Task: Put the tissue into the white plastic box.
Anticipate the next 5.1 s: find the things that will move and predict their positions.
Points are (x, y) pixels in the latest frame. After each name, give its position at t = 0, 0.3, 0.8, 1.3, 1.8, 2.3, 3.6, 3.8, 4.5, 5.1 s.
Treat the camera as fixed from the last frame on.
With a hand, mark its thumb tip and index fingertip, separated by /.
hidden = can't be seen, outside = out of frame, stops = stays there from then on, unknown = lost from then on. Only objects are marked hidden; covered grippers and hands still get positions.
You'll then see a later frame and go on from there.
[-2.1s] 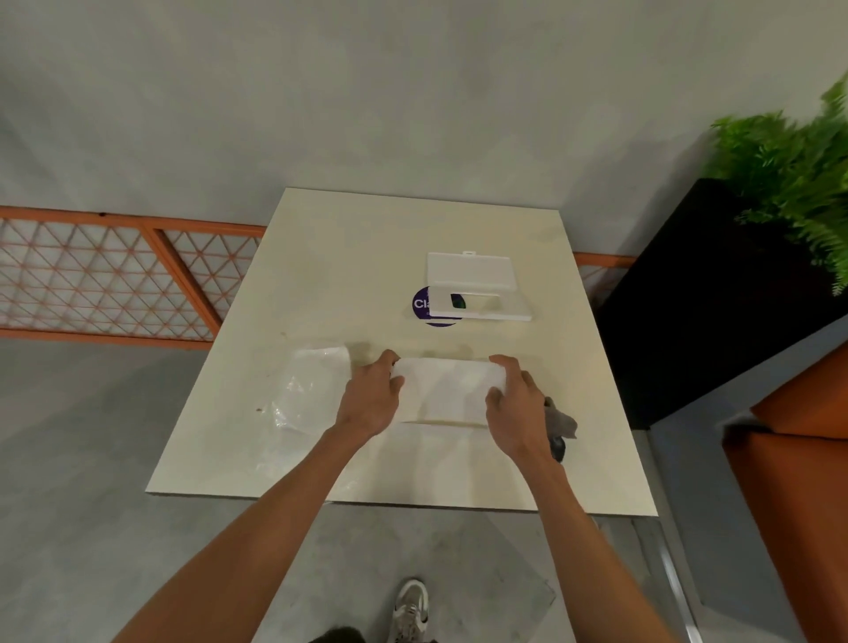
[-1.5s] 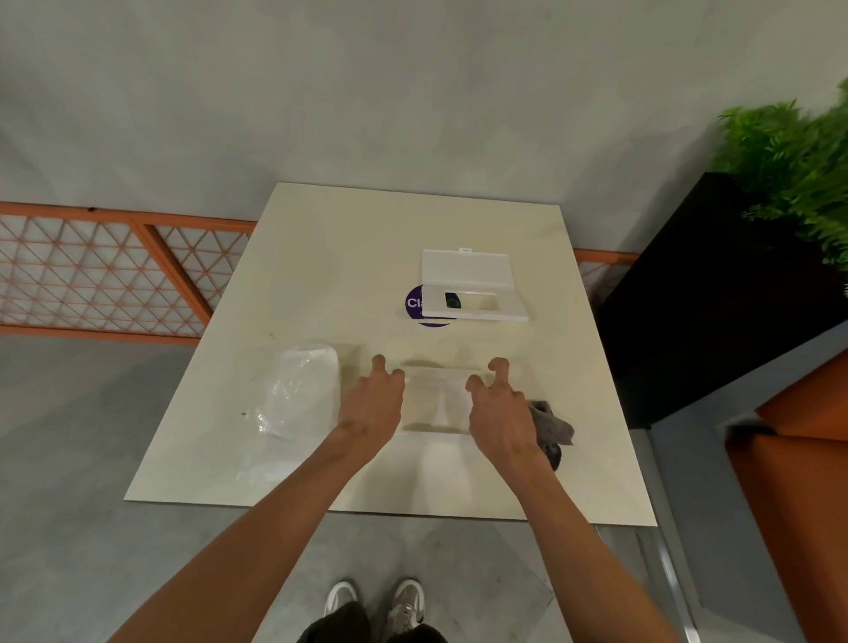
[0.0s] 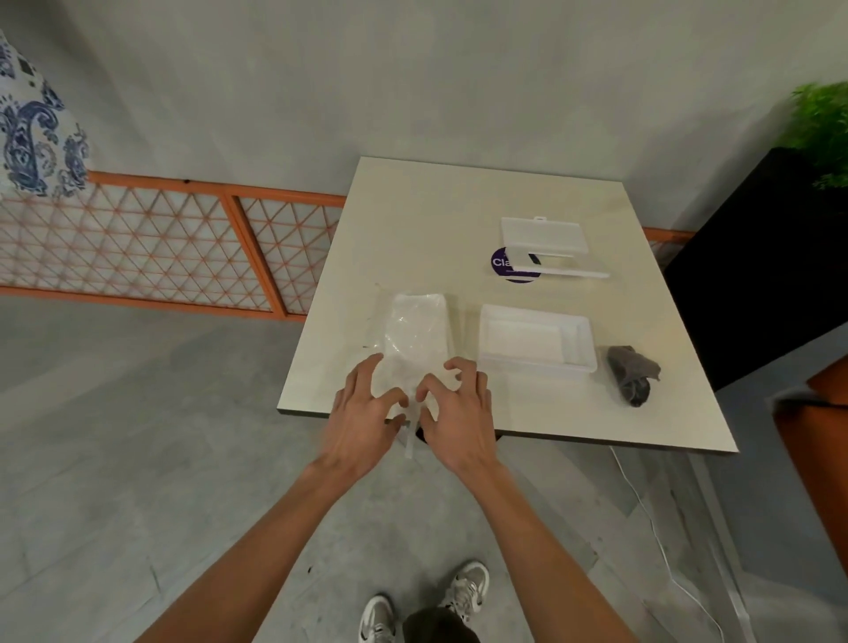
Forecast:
white folded tissue: hidden hidden hidden hidden hidden (407, 426) (525, 350) (541, 331) (539, 338) (532, 338)
left hand: (402, 424)/(402, 407) (388, 404)/(398, 385) (400, 400)/(400, 392) (392, 395)/(400, 385) (406, 390)/(401, 386) (405, 423)/(404, 423) (480, 329)/(494, 310) (497, 305)/(511, 292) (501, 325)/(506, 307) (487, 333)/(500, 311)
right hand: (426, 412)/(421, 398) (443, 410)/(428, 391) (443, 403)/(434, 390) (427, 398)/(437, 386) (433, 396)/(428, 391) (411, 468)/(406, 456) (577, 349)/(575, 317) (592, 331)/(588, 306) (590, 349)/(582, 326) (574, 347)/(568, 322)

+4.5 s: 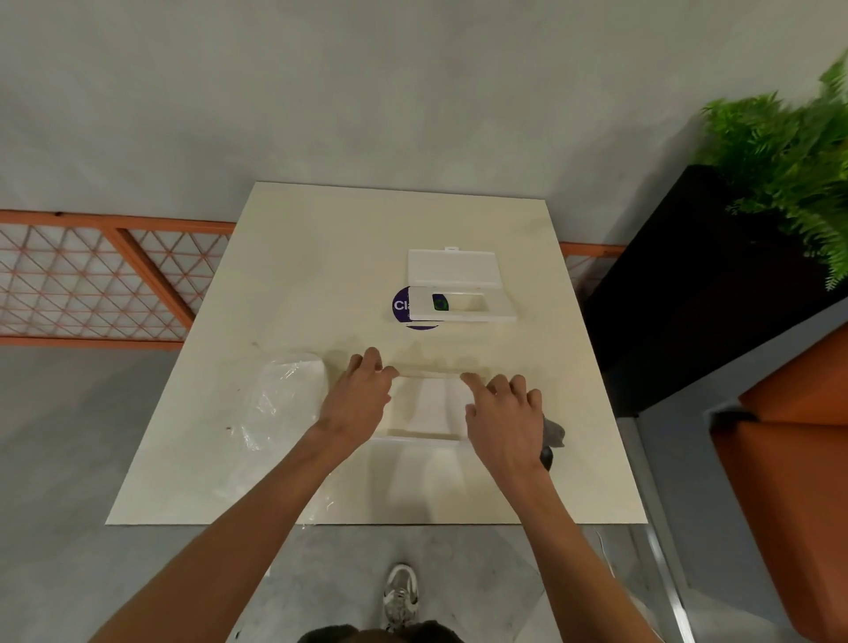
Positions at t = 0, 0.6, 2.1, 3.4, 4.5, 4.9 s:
white folded tissue: (429, 406) (421, 406) (408, 421) stops
white folded tissue: hidden hidden hidden (245, 509) outside (320, 534)
left hand: (383, 394)/(391, 371) (366, 407)/(384, 376) (265, 502)/(254, 489) (210, 514)/(231, 531) outside/(194, 617) (271, 546)/(274, 508)
right hand: (484, 418)/(476, 390) (467, 415)/(462, 384) (291, 489)/(305, 491) (278, 535)/(266, 520) (257, 592)/(286, 519) (394, 520)/(401, 469)

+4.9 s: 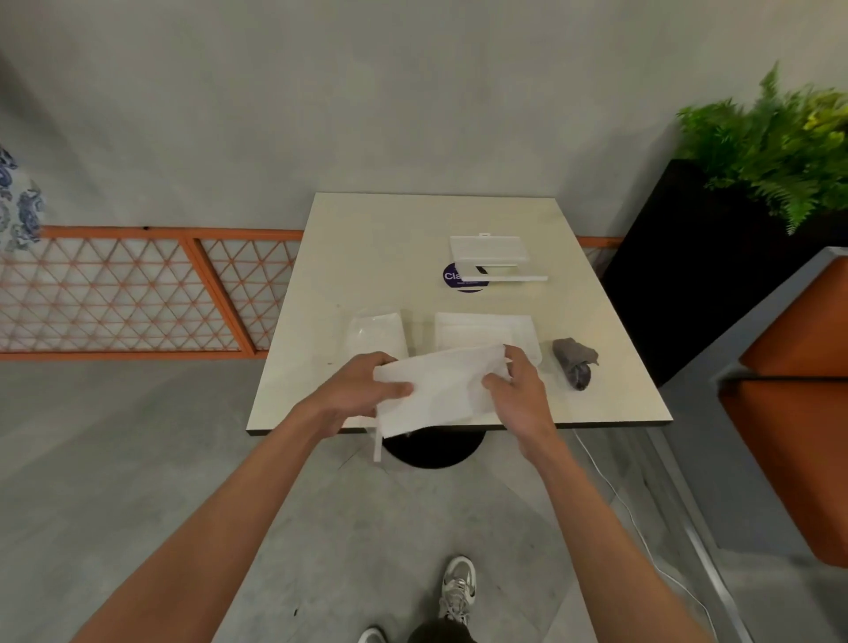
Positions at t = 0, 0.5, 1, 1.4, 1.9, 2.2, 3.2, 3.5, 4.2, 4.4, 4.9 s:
white folded tissue: (441, 388) (497, 325) (493, 333) (488, 335) (486, 338) stops
left hand: (413, 387)/(406, 372) (447, 320)/(453, 312) (452, 323)/(454, 306) (455, 336)/(457, 307) (447, 336)/(457, 315) (428, 328)/(430, 315) (354, 408)/(359, 392) (358, 393)/(358, 379) (340, 400)/(369, 379) (342, 405)/(360, 390) (367, 402)/(363, 388)
right hand: (492, 380)/(491, 348) (544, 326)/(541, 296) (531, 330)/(525, 313) (528, 338)/(516, 317) (522, 341)/(514, 322) (488, 334)/(484, 324) (374, 396)/(380, 406) (383, 408)/(373, 397) (402, 403)/(378, 380) (421, 404)/(376, 379) (392, 400)/(399, 384)

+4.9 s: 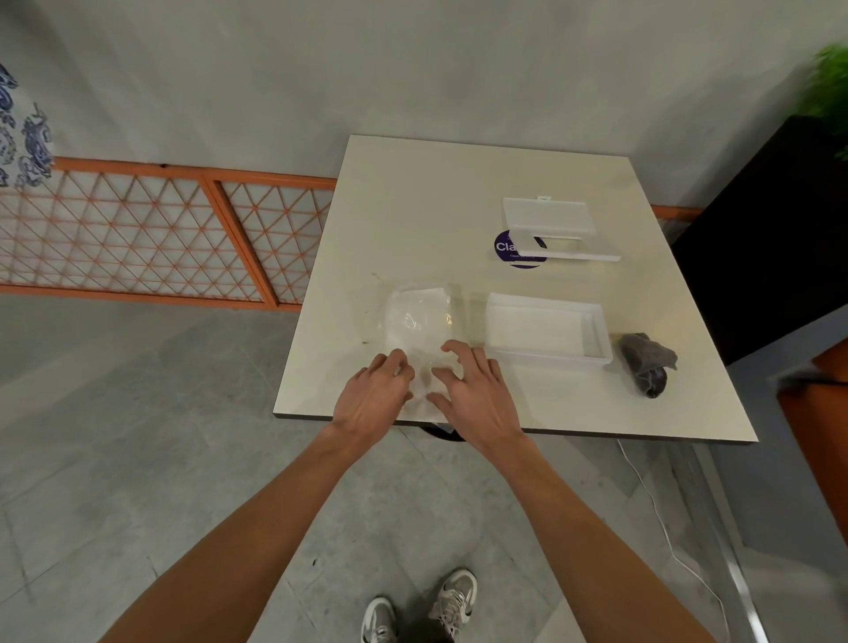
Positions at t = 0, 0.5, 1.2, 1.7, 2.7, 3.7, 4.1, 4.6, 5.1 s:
white folded tissue: hidden hidden (415, 407) (420, 446) (475, 404) (549, 324) stops
left hand: (406, 395)/(402, 378) (398, 382)/(399, 377) (389, 402)/(410, 420) (411, 443)/(417, 434) (434, 397)/(435, 365) (506, 301)/(521, 293) (503, 297)/(520, 295) (513, 326)/(523, 299) (510, 336)/(537, 305)
right hand: (434, 395)/(444, 377) (429, 388)/(436, 373) (440, 436)/(434, 417) (417, 506)/(406, 480) (530, 397)/(543, 371) (593, 316)/(580, 298) (595, 316)/(600, 321) (588, 350)/(586, 323) (576, 339)/(560, 298)

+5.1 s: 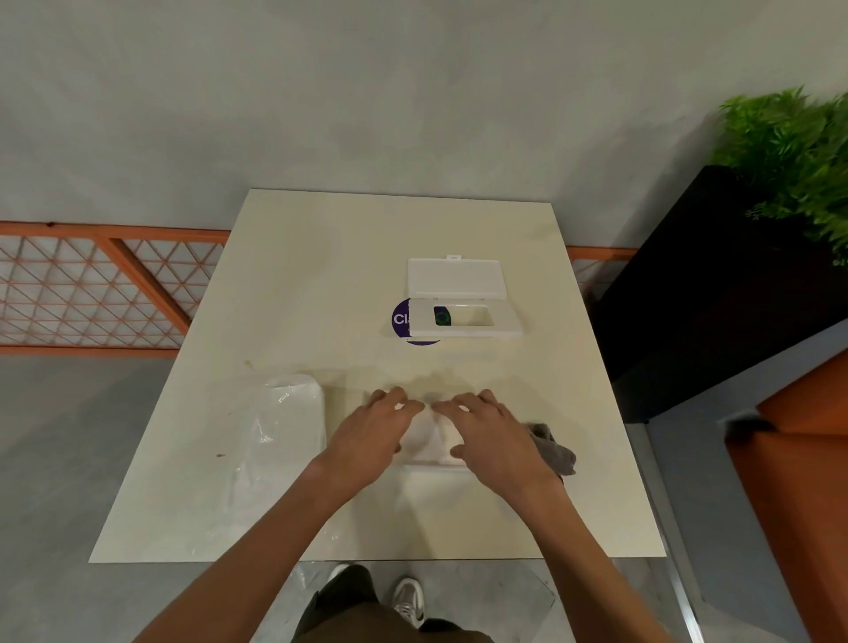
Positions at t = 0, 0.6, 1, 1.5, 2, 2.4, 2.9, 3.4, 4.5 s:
white folded tissue: hidden hidden hidden hidden hidden hidden hidden (231, 557) outside
left hand: (384, 443)/(416, 404) (382, 442)/(417, 403) (301, 453)/(311, 434) (229, 581)/(218, 543) (211, 523)/(208, 520) (229, 545)/(236, 521) (237, 512)/(241, 508) (178, 573)/(170, 594) outside
right hand: (456, 447)/(439, 398) (467, 437)/(429, 392) (393, 456)/(390, 440) (275, 562)/(265, 550) (261, 540)/(265, 515) (277, 523)/(273, 514) (265, 524)/(277, 509) (283, 554)/(271, 540) (276, 631)/(296, 613)

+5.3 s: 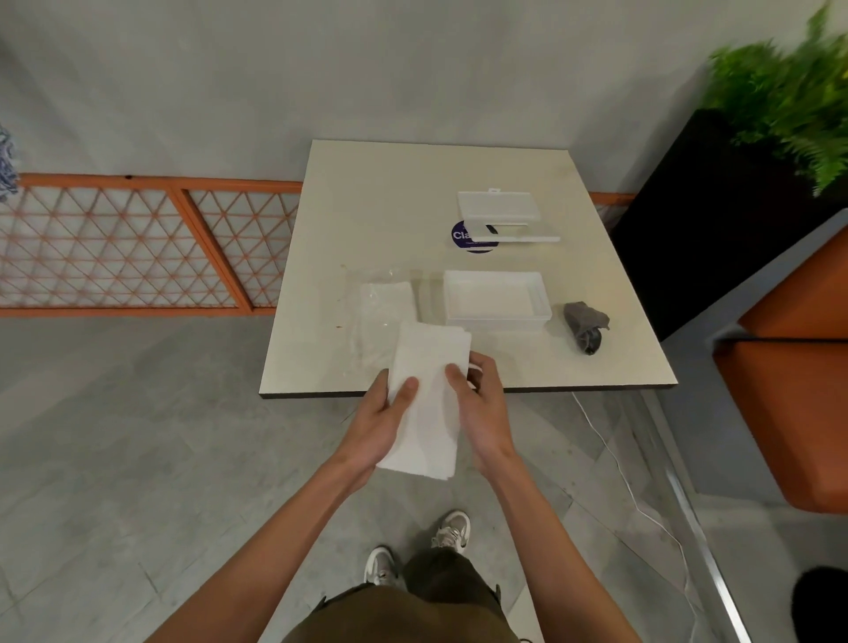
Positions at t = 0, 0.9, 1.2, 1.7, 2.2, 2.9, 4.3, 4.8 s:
white folded tissue: (427, 399) (487, 277) (498, 280) (493, 297) (493, 301) (494, 302) (494, 295) (494, 295)
left hand: (411, 377)/(415, 375) (496, 252)/(494, 256) (490, 257)/(486, 258) (462, 271)/(478, 264) (458, 276)/(477, 273) (469, 307)/(484, 278) (427, 309)/(434, 291) (378, 395)/(378, 382)
right hand: (455, 367)/(460, 357) (515, 250)/(522, 233) (531, 263)/(542, 252) (543, 280)/(542, 266) (537, 282)/(538, 280) (532, 303)/(509, 275) (474, 318)/(469, 297) (401, 393)/(394, 379)

